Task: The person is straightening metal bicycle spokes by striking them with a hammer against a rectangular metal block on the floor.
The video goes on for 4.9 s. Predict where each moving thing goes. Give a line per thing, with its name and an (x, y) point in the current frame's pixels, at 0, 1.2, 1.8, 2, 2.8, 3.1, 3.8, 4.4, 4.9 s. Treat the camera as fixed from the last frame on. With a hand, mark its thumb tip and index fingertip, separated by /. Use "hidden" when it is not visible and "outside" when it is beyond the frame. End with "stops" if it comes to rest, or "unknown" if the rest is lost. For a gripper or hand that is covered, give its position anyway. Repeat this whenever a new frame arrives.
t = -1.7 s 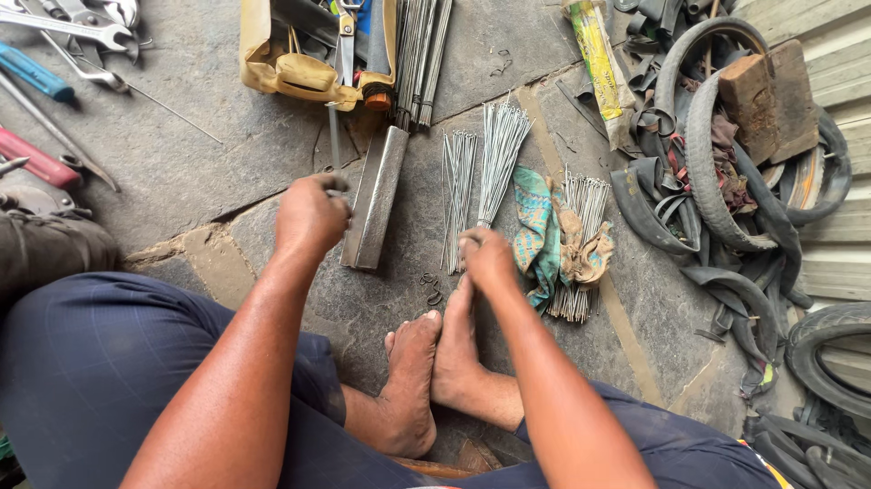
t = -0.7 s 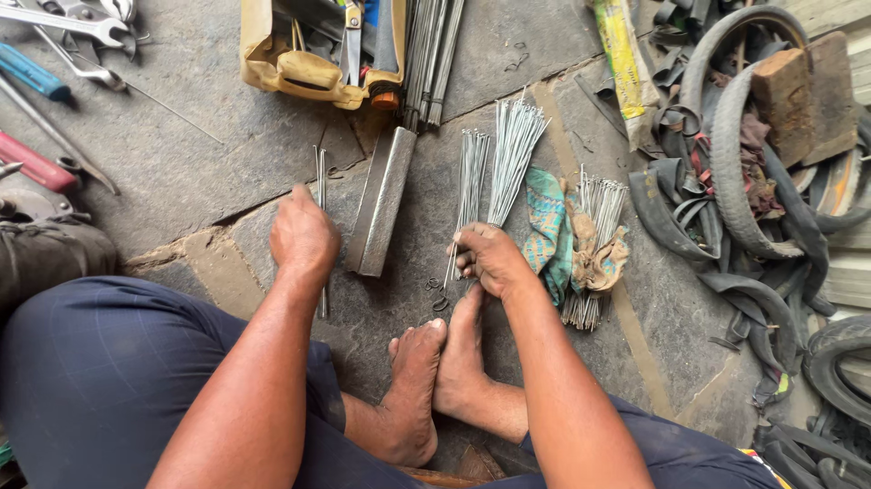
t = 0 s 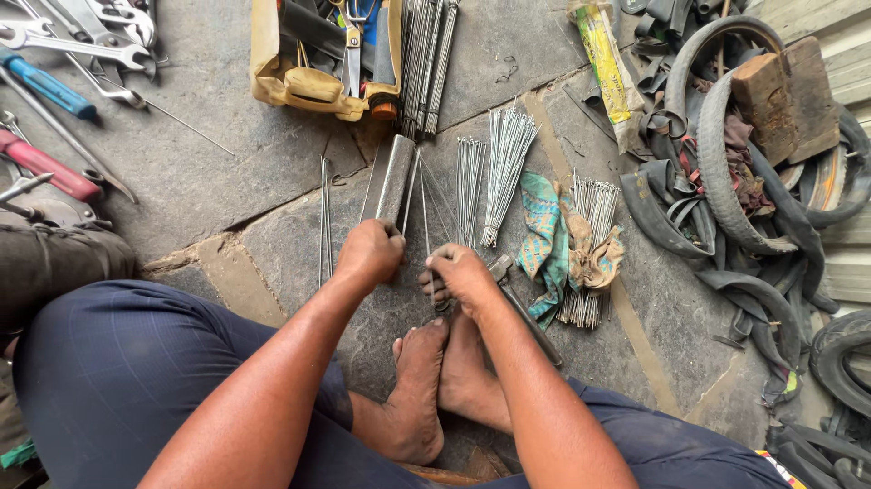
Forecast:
metal ball-peen hammer: (521, 307) (541, 323) (483, 320) (472, 312) (471, 300) (463, 296) (455, 265) (432, 220) (436, 216)
thin metal bicycle spoke: (408, 217) (384, 217) (381, 222) (379, 223) (380, 215) (377, 211) (379, 214) stops
left hand: (401, 240)/(400, 245) (370, 294)/(364, 308) (369, 290)/(365, 295) (369, 287)/(359, 287) (367, 278)/(368, 282) (366, 276)/(369, 280) (364, 281)/(366, 288) stops
right hand: (429, 255)/(427, 260) (512, 302)/(523, 289) (458, 275)/(465, 285) (448, 273)/(452, 270) (446, 271)/(450, 271) (441, 272)/(446, 274) (432, 243)/(440, 246) (419, 214)/(427, 204) (421, 205)/(429, 199)

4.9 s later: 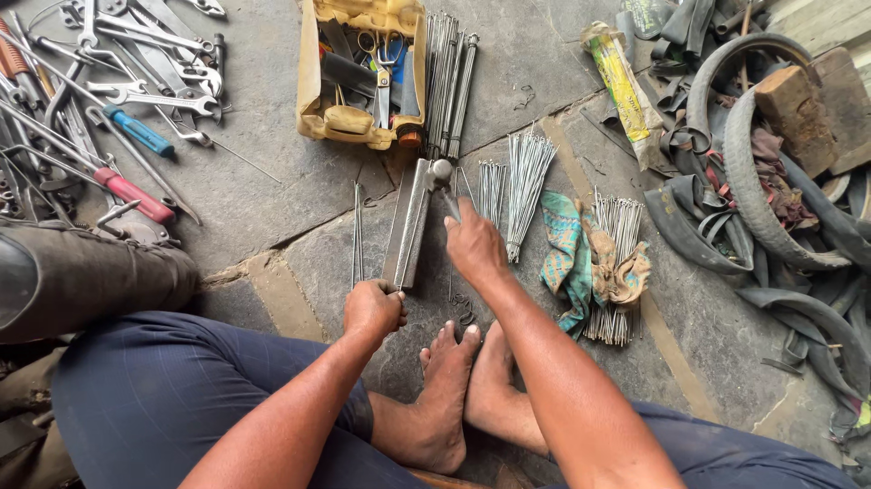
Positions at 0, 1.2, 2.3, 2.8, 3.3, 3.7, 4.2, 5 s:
metal ball-peen hammer: (461, 225) (478, 219) (456, 253) (560, 309) (585, 339) (580, 344) stops
thin metal bicycle spoke: (412, 234) (424, 233) (420, 234) (362, 238) (360, 243) hidden hidden hidden
thin metal bicycle spoke: (457, 233) (457, 233) (457, 233) (457, 233) (457, 233) (457, 233) (452, 238) (369, 251)
left hand: (401, 294)/(403, 302) (412, 291)/(414, 299) (412, 295)/(414, 304) (376, 298)/(378, 304) (352, 277)/(348, 274) (395, 252)/(384, 255) (430, 269)/(424, 270) (353, 286)/(353, 281)
right hand: (450, 221)/(457, 217) (462, 207)/(471, 195) (445, 252)/(455, 231) (530, 292)/(533, 291) (572, 311)/(575, 308) (457, 255)/(474, 248) (452, 255)/(453, 259) (473, 265)/(483, 260)

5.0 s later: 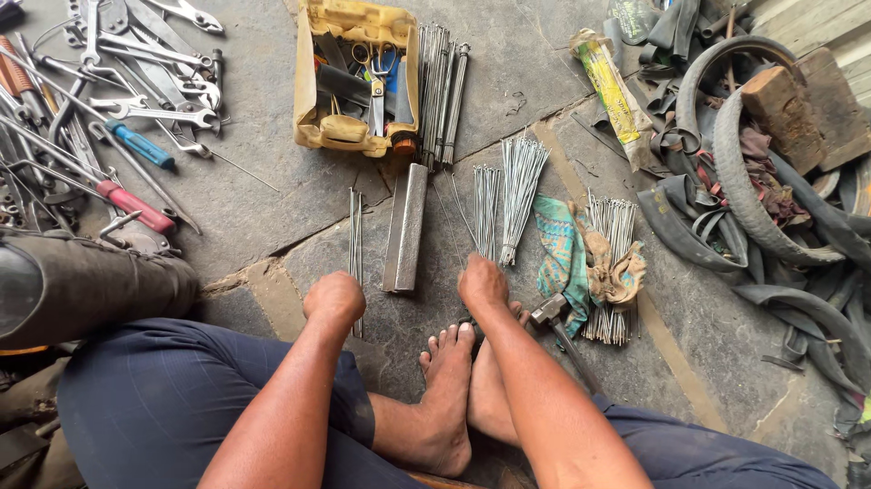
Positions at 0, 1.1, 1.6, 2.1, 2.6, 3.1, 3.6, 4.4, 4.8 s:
metal ball-peen hammer: (570, 348) (570, 348) (571, 343) (571, 327) (523, 287) (450, 239) (449, 246) (452, 244) (457, 258)
thin metal bicycle spoke: (467, 228) (422, 238) (412, 234) (409, 229) (409, 232) stops
left hand: (345, 296)/(344, 290) (427, 286)/(425, 297) (411, 289)/(411, 294) (409, 290)/(412, 295) (406, 293)/(411, 303) stops
right hand: (462, 271)/(472, 266) (425, 264)/(424, 270) (548, 323)/(568, 310) (558, 323)/(570, 311) (504, 276)/(510, 261) (438, 236)/(447, 208) (439, 238)/(451, 211) (439, 239)/(446, 221) (444, 256)/(452, 229)

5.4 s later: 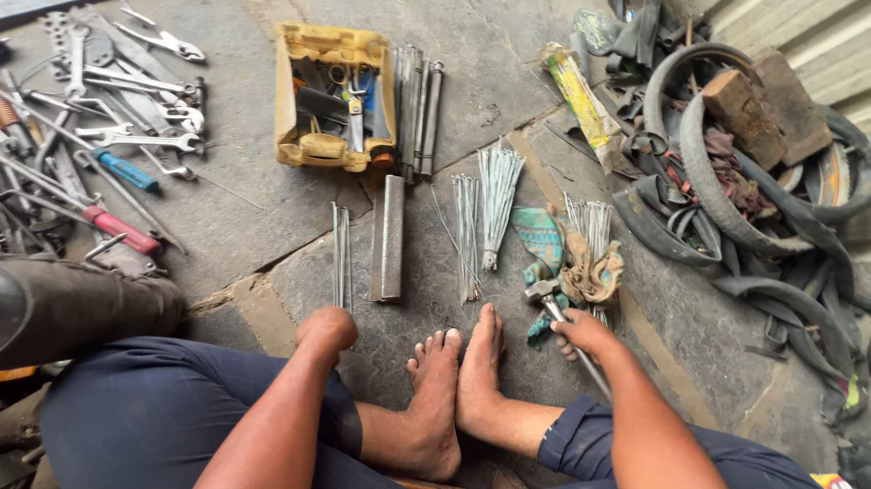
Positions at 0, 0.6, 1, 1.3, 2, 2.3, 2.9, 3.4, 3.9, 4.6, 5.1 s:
metal ball-peen hammer: (572, 337) (554, 342) (554, 342) (554, 342) (554, 342) (554, 330) (584, 320) (475, 297) (469, 304) (439, 271) (416, 247)
thin metal bicycle spoke: (453, 243) (453, 243) (433, 255) (429, 262) (375, 250) (370, 241) (388, 247) (380, 251) (382, 244) (382, 243) (374, 244)
left hand: (341, 335)/(338, 338) (363, 293)/(355, 291) (370, 288)/(362, 288) (372, 285)/(365, 286) (391, 295)/(394, 299) (391, 297)/(394, 304) (388, 304)/(390, 312) (389, 307)/(391, 317) stops
right hand: (552, 326)/(555, 325) (466, 278)/(474, 276) (447, 293)/(453, 294) (438, 297)/(439, 303) (437, 306)/(438, 298) (537, 311)/(548, 299) (559, 311)/(567, 303) (458, 277)/(465, 284) (453, 282)/(458, 294) (423, 258)/(436, 268) (406, 242)/(417, 244)

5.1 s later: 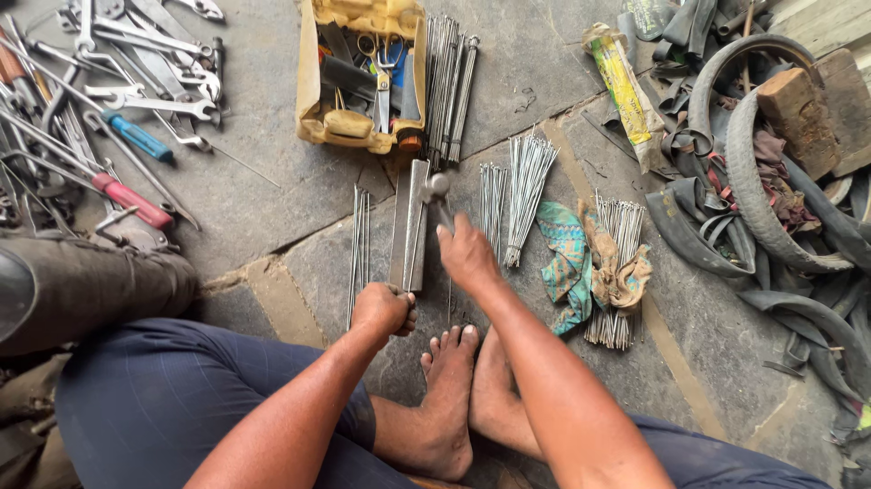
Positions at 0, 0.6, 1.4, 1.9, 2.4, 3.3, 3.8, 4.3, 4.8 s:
metal ball-peen hammer: (455, 235) (461, 229) (454, 259) (466, 282) (473, 273) (452, 245) (479, 271) (455, 235) (451, 253)
right hand: (441, 227)/(451, 229) (447, 213)/(460, 211) (440, 247)/(457, 240) (452, 264)/(464, 268) (456, 251)/(469, 262) (442, 235)/(452, 239) (463, 251)/(473, 262) (440, 225)/(450, 231) (442, 242)/(450, 248)

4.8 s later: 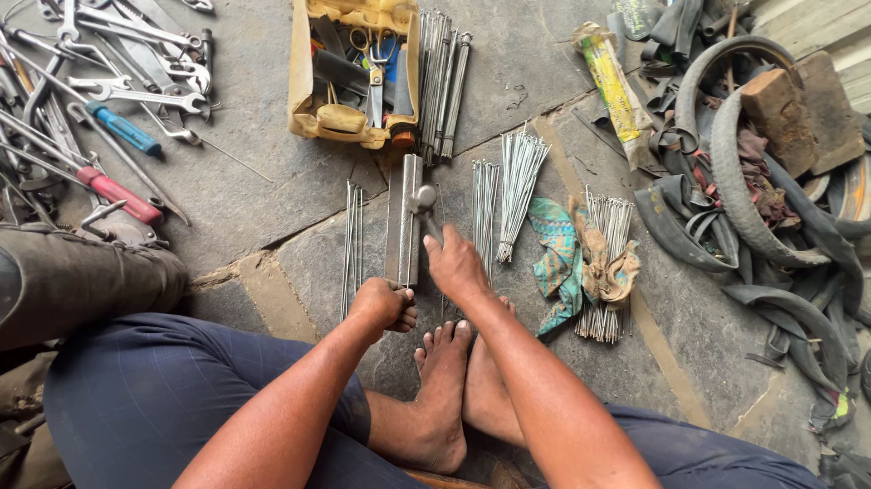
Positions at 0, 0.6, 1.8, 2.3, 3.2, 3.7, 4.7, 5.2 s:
metal ball-peen hammer: (442, 249) (573, 305) (577, 327) (577, 327) (579, 328) (584, 299) (478, 244) (459, 225)
thin metal bicycle spoke: (411, 227) (352, 256) hidden hidden hidden hidden hidden hidden
thin metal bicycle spoke: (443, 257) (443, 257) (437, 222) (405, 213) (416, 235) stops
left hand: (410, 290)/(413, 304) (353, 321)/(352, 321) (436, 299)/(432, 305) (408, 277)/(410, 288) (407, 300)/(408, 310) stops
right hand: (432, 239)/(440, 245) (554, 298)/(565, 294) (438, 262)/(437, 267) (400, 258)/(423, 260) (559, 314)/(574, 305) (556, 268)/(557, 269) (458, 234)/(466, 227) (444, 225)/(450, 213)

